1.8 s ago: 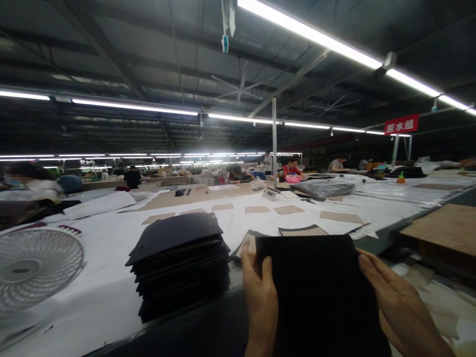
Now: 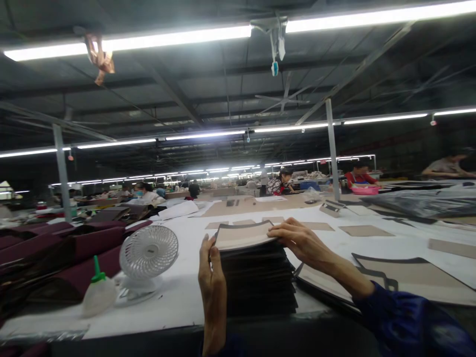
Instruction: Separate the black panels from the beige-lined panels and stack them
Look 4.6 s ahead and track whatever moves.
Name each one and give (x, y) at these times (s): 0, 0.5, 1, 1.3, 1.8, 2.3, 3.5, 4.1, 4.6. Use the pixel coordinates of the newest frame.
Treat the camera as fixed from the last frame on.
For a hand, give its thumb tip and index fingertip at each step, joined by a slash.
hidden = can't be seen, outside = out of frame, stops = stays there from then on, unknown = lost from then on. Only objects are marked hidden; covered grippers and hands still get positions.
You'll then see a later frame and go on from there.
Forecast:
black panel with beige lining: (324, 284) (324, 284) (351, 279) (357, 240) (353, 211) (289, 222) (252, 235) stops
black panel with beige lining: hidden hidden hidden (357, 285) (357, 285) (357, 285) (357, 285) (357, 285) (343, 280)
left hand: (214, 245)/(215, 236) (220, 251)/(208, 240) (279, 297)/(279, 286) (301, 306)/(303, 298) (316, 292)/(300, 268) (271, 244)/(244, 219) (228, 230)/(228, 232) (207, 225)/(219, 235) (198, 229)/(210, 229)
right hand: (278, 238)/(265, 237) (319, 265)/(308, 244) (354, 302)/(343, 284) (369, 236)/(364, 240) (380, 215)/(382, 219) (337, 218)/(336, 205) (276, 236)/(270, 235) (277, 233)/(273, 242) (328, 304)/(318, 268)

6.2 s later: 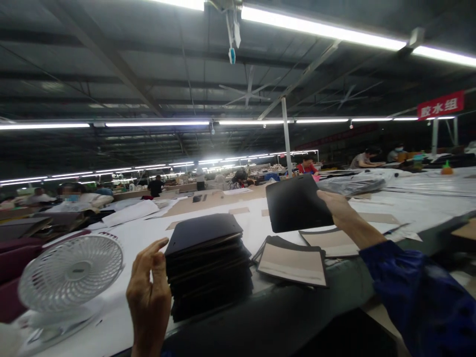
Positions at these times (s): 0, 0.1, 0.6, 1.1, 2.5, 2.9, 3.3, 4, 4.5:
black panel with beige lining: (297, 203) (289, 201) (219, 189) (204, 231) (203, 230) hidden hidden hidden hidden
black panel with beige lining: (292, 263) (292, 263) (292, 263) (292, 263) (290, 191) (208, 195) (204, 208) (203, 228) (195, 230)
left hand: (161, 253)/(168, 239) (170, 246)/(169, 232) (182, 246)/(167, 231) (180, 248)/(179, 239) (176, 250)/(163, 236) (215, 228)/(167, 217) (177, 218)/(165, 203) (186, 229)/(187, 222) (190, 229)/(194, 231)
right hand: (316, 191)/(312, 196) (307, 191)/(303, 194) (233, 194)/(226, 191) (234, 230)/(226, 215) (310, 182)/(305, 185) (249, 192)/(251, 191) (243, 192)/(246, 184) (227, 220)/(228, 213) (209, 239)/(212, 234)

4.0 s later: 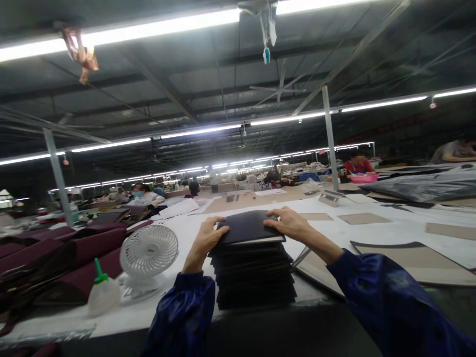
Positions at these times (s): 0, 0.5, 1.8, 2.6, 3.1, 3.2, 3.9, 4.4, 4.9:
black panel with beige lining: (317, 270) (317, 270) (341, 268) (329, 232) (321, 206) (318, 207) (330, 218) (328, 172) (237, 226)
left hand: (227, 227)/(227, 221) (232, 227)/(235, 230) (225, 231)/(226, 227) (223, 231)/(222, 223) (272, 254)/(263, 236) (292, 254)/(259, 221) (287, 254)/(269, 223) (219, 243)/(225, 224) (195, 233)/(202, 220)
right hand: (266, 221)/(266, 215) (251, 238)/(252, 234) (344, 281)/(338, 276) unknown

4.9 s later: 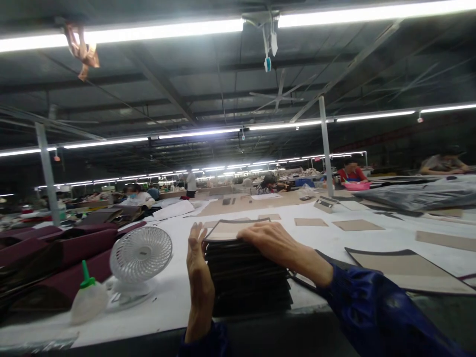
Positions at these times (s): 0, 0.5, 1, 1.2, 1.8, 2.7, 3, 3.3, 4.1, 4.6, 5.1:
black panel with beige lining: (320, 268) (320, 268) (332, 277) (332, 275) (337, 217) (241, 215) (240, 224) (241, 225) (240, 229) stops
black panel with beige lining: hidden hidden hidden hidden (318, 277) (318, 277) (318, 277) (318, 277) (318, 277) (318, 277) (334, 277)
left hand: (191, 235)/(198, 222) (162, 261)/(180, 247) (178, 270)/(195, 260) (182, 271)/(201, 259) (337, 284)/(343, 270) (209, 201)/(221, 207) (210, 209)/(221, 216) (210, 211)/(221, 219) (214, 218)/(223, 223) (217, 221)/(224, 225) (218, 218)/(221, 217)
right hand: (247, 239)/(240, 240) (319, 277)/(313, 259) (377, 317)/(349, 296) (360, 271)/(353, 269) (380, 235)/(376, 233) (266, 201)/(264, 217) (269, 210)/(261, 227) (280, 207)/(260, 219) (290, 219)/(267, 231) (310, 214)/(293, 236) (336, 313)/(322, 275)

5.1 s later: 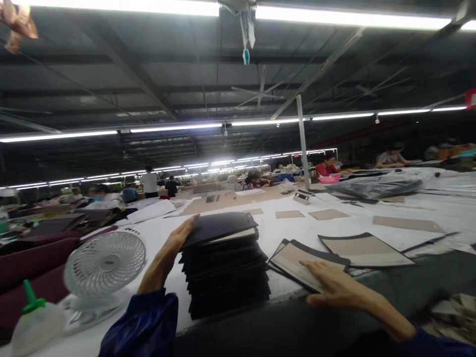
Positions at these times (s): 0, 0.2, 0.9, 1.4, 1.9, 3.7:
black panel with beige lining: (306, 264) (307, 263) (314, 242) (299, 255) (317, 236) outside
left hand: (194, 217)/(199, 215) (199, 218)/(198, 211) (203, 222)/(195, 211) (253, 275)/(253, 257) (307, 296)/(301, 278) (309, 317)/(313, 296)
right hand: (308, 296)/(297, 263) (320, 302)/(300, 264) (319, 236)/(313, 228) (314, 255)/(308, 244) (342, 235)/(338, 229) (465, 326)/(432, 315)

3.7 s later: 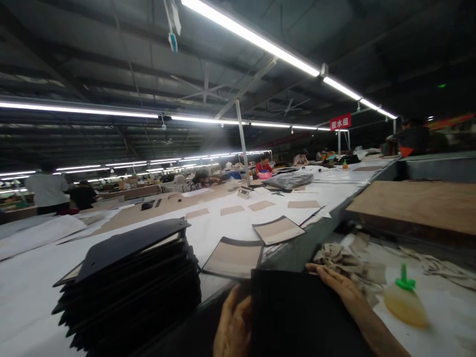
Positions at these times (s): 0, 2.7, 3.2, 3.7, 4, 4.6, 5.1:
black panel with beige lining: (301, 315) (297, 331) (307, 326) (327, 336) (320, 348) (307, 353) (292, 350)
beige cloth rag: hidden (332, 275) (332, 271) (351, 270) (315, 298) (289, 296) (279, 295)
left hand: (228, 306)/(239, 283) (287, 329)/(284, 335) (298, 307)/(294, 311) (291, 309)/(287, 301) (296, 315)/(290, 306) (299, 328)/(290, 311) (296, 328)/(286, 304)
right hand: (317, 267)/(307, 266) (336, 261)/(330, 258) (334, 280)/(323, 267) (356, 257)/(345, 251) (312, 295)/(304, 286) (289, 291)/(277, 288) (279, 309)/(263, 300)

